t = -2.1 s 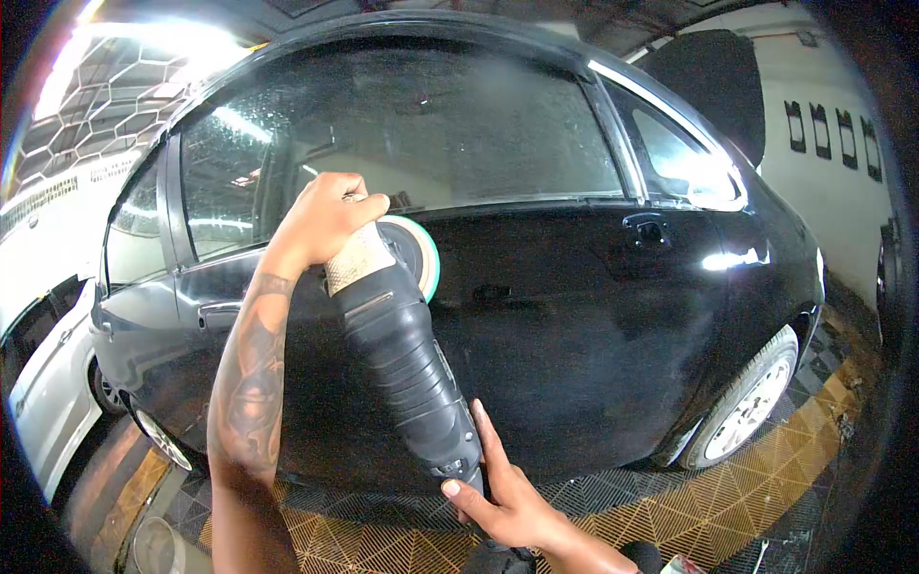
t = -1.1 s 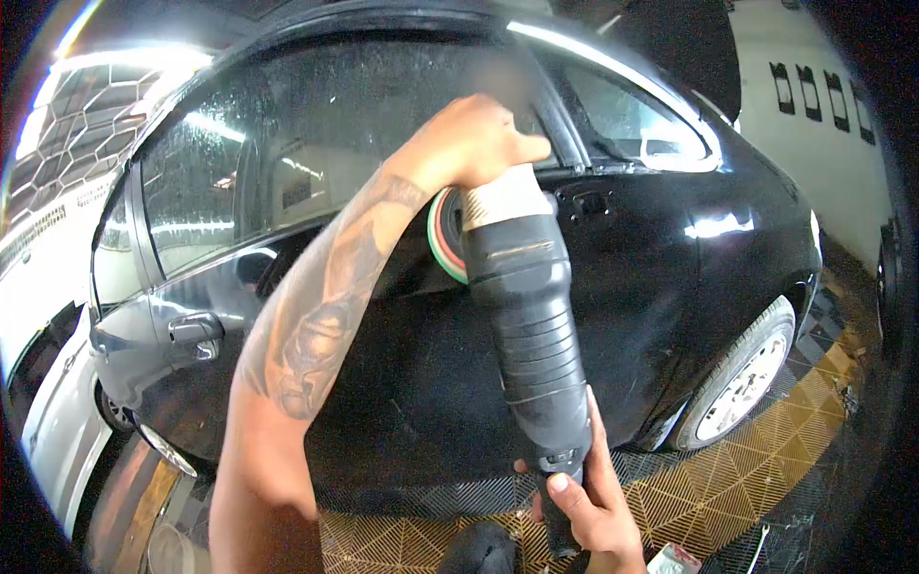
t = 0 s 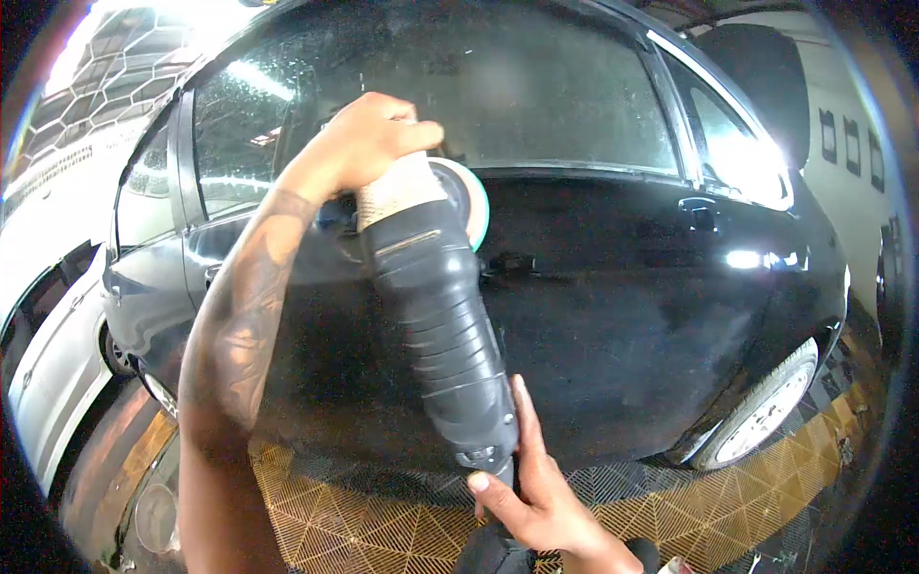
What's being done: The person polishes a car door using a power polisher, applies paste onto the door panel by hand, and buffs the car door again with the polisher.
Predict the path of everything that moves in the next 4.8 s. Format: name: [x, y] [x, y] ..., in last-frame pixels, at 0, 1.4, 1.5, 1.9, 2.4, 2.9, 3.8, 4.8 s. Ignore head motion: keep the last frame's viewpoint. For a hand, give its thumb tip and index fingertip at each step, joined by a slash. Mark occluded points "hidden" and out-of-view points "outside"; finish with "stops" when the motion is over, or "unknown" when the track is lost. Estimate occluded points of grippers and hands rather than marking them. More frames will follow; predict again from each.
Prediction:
black power polisher with green pad: [434, 309] [570, 317] [537, 315] [430, 325] [507, 354] [602, 353] [590, 349] [646, 353]
left hand: [420, 145]/[413, 144] [582, 146]/[538, 144] [526, 144]/[517, 150] [406, 158]/[375, 174] [495, 175]/[455, 185] [619, 186]/[574, 184] [599, 183]/[567, 179] [676, 203]/[636, 197]
right hand: [477, 475]/[527, 376] [584, 479]/[625, 394] [561, 479]/[602, 394] [482, 487]/[523, 395] [539, 503]/[577, 420] [604, 501]/[638, 423] [596, 494]/[629, 416] [631, 494]/[660, 427]

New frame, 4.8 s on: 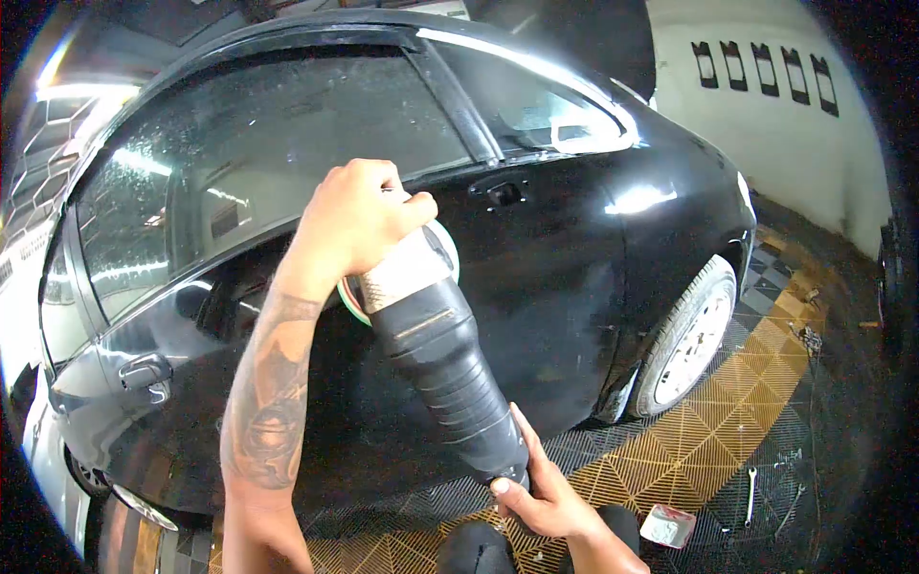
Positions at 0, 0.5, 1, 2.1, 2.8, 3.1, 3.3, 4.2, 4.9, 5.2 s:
black power polisher with green pad: [437, 352] [574, 331] [616, 315] [326, 375] [326, 372] [385, 329] [442, 299] [629, 274] [424, 345] [337, 392]
left hand: [424, 199]/[384, 209] [578, 202]/[540, 201] [632, 202]/[603, 190] [298, 233]/[273, 241] [294, 230]/[267, 240] [363, 176]/[335, 186] [418, 150]/[399, 154] [635, 160]/[597, 144] [418, 193]/[383, 201] [327, 269]/[299, 279]
right hand: [490, 485]/[512, 411] [596, 451]/[603, 389] [631, 428]/[626, 399] [395, 507]/[423, 426] [397, 506]/[423, 425] [452, 480]/[476, 392] [504, 448]/[524, 365] [654, 394]/[641, 350] [460, 489]/[494, 407] [356, 491]/[398, 394]

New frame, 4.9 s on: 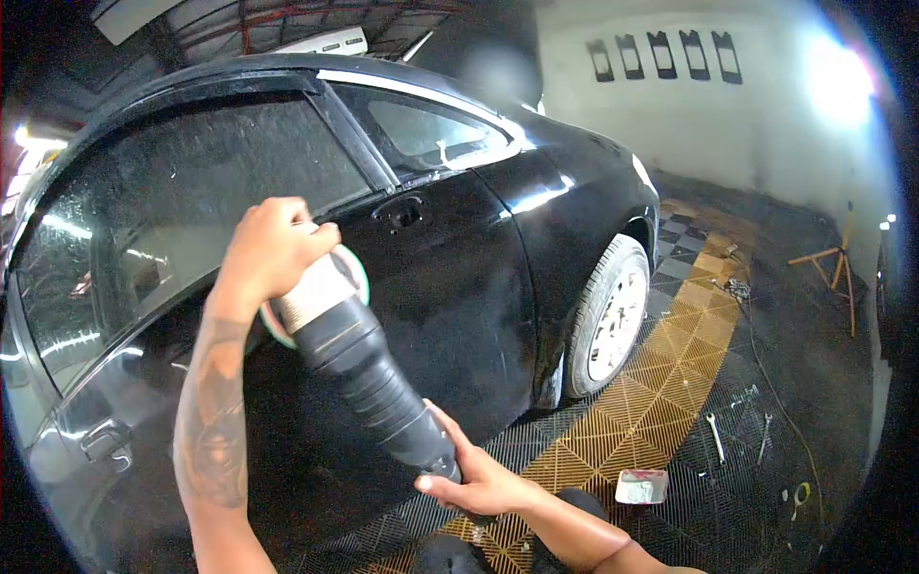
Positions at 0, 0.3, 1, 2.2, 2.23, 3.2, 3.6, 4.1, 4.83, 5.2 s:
black power polisher with green pad: [353, 359] [288, 415] [365, 392] [484, 321] [488, 321] [511, 280] [527, 266] [529, 265] [527, 280] [530, 282]
left hand: [328, 226]/[298, 237] [259, 304]/[236, 317] [346, 337]/[341, 334] [470, 264]/[478, 255] [476, 263]/[486, 253] [502, 176]/[506, 183] [536, 165]/[530, 175] [538, 164]/[532, 174] [534, 191]/[530, 199] [535, 207]/[536, 210]
right hand: [418, 482]/[430, 405] [327, 507]/[341, 408] [378, 452]/[391, 370] [470, 376]/[505, 299] [473, 374]/[509, 297] [514, 358]/[546, 283] [536, 321]/[559, 273] [543, 317]/[562, 272] [517, 345]/[555, 287] [510, 337]/[558, 278]

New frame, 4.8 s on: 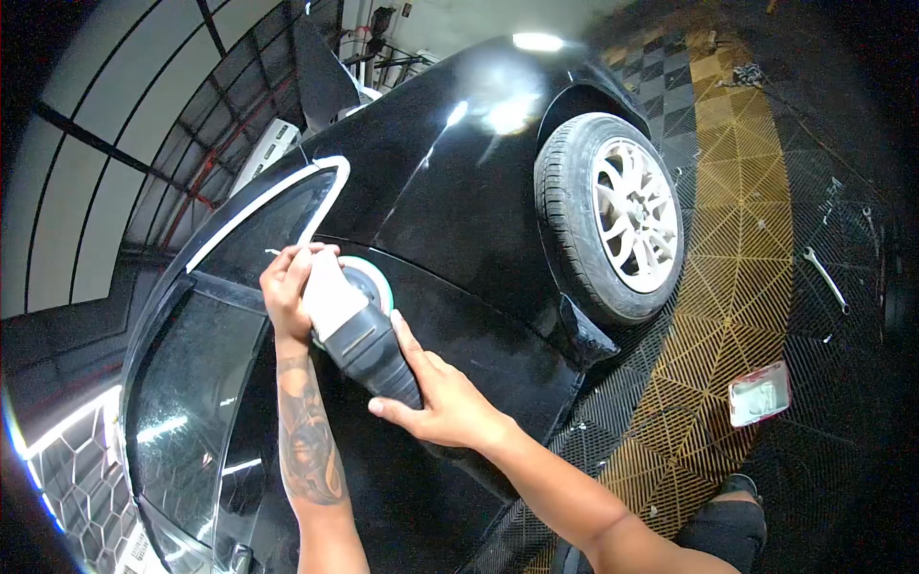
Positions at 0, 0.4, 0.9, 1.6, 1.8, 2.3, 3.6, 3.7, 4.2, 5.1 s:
black power polisher with green pad: [358, 333] [375, 324] [384, 312] [388, 310] [386, 314] [385, 313] [382, 320] [387, 315] [389, 314] [373, 341]
left hand: [303, 250]/[326, 245] [321, 258]/[338, 249] [335, 243]/[350, 238] [341, 242]/[355, 238] [338, 245]/[352, 240] [337, 248]/[352, 241] [330, 262]/[345, 252] [335, 257]/[347, 248] [339, 254]/[347, 245] [335, 289]/[344, 279]
right hand: [377, 404]/[403, 311] [398, 384]/[406, 295] [405, 372]/[416, 281] [409, 369]/[422, 278] [409, 372]/[419, 282] [409, 375]/[419, 284] [408, 381]/[414, 293] [411, 376]/[417, 287] [413, 373]/[416, 285] [394, 385]/[391, 301]

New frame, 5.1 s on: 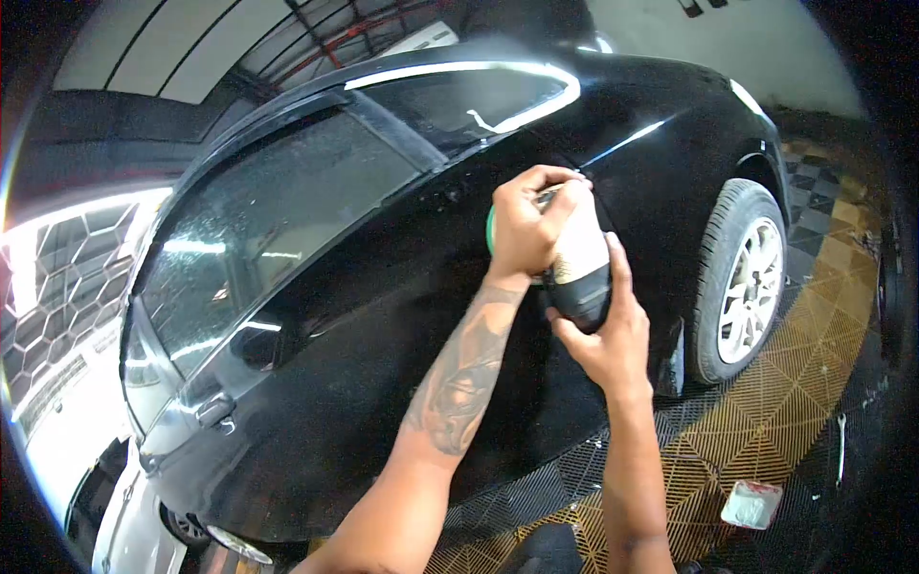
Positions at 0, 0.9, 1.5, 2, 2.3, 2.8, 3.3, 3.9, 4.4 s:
black power polisher with green pad: [576, 258] [580, 249] [580, 208] [586, 209] [598, 214] [607, 239] [596, 247] [528, 283] [476, 314]
left hand: [574, 187]/[581, 184] [565, 165]/[579, 161] [578, 123]/[590, 132] [587, 123]/[597, 134] [602, 135]/[611, 144] [616, 162]/[623, 168] [593, 184]/[600, 174] [519, 219]/[531, 205] [450, 251]/[461, 232]
right hand: [559, 314]/[618, 233] [560, 305]/[621, 225] [556, 276]/[625, 208] [562, 277]/[628, 207] [571, 282]/[639, 215] [575, 301]/[646, 237] [578, 310]/[630, 231] [517, 345]/[575, 260] [473, 383]/[526, 292]

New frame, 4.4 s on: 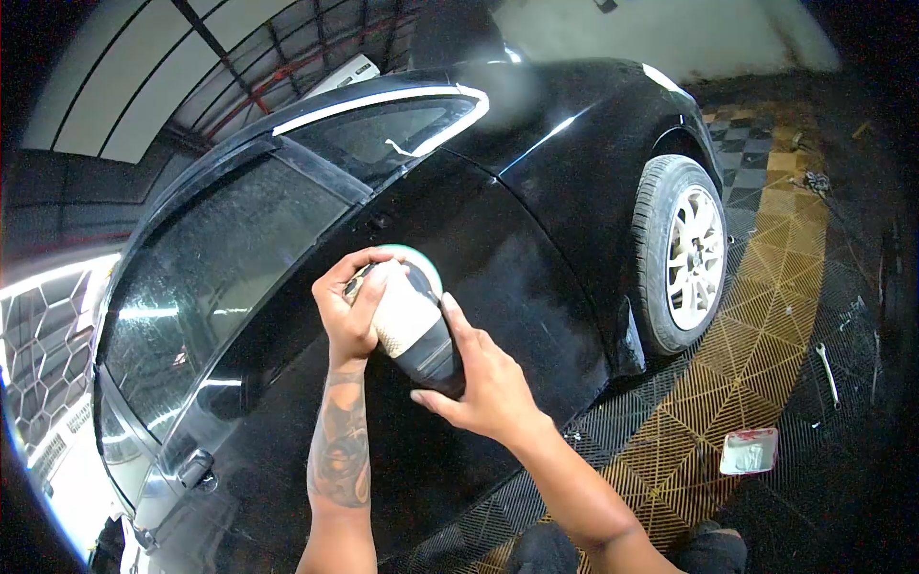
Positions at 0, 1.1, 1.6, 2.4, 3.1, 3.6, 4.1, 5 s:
black power polisher with green pad: [416, 327] [446, 323] [490, 278] [533, 256] [500, 273] [479, 289] [465, 306] [434, 329]
left hand: [382, 273]/[390, 253] [421, 269]/[429, 255] [476, 220]/[484, 209] [529, 186]/[532, 178] [489, 214]/[497, 200] [464, 229]/[476, 217] [444, 248]/[455, 232] [398, 275]/[415, 259]
right hand: [428, 393]/[460, 298] [450, 388]/[479, 302] [492, 343]/[524, 255] [528, 304]/[565, 221] [500, 329]/[534, 243] [479, 347]/[515, 259] [464, 363]/[500, 278] [441, 389]/[463, 307]

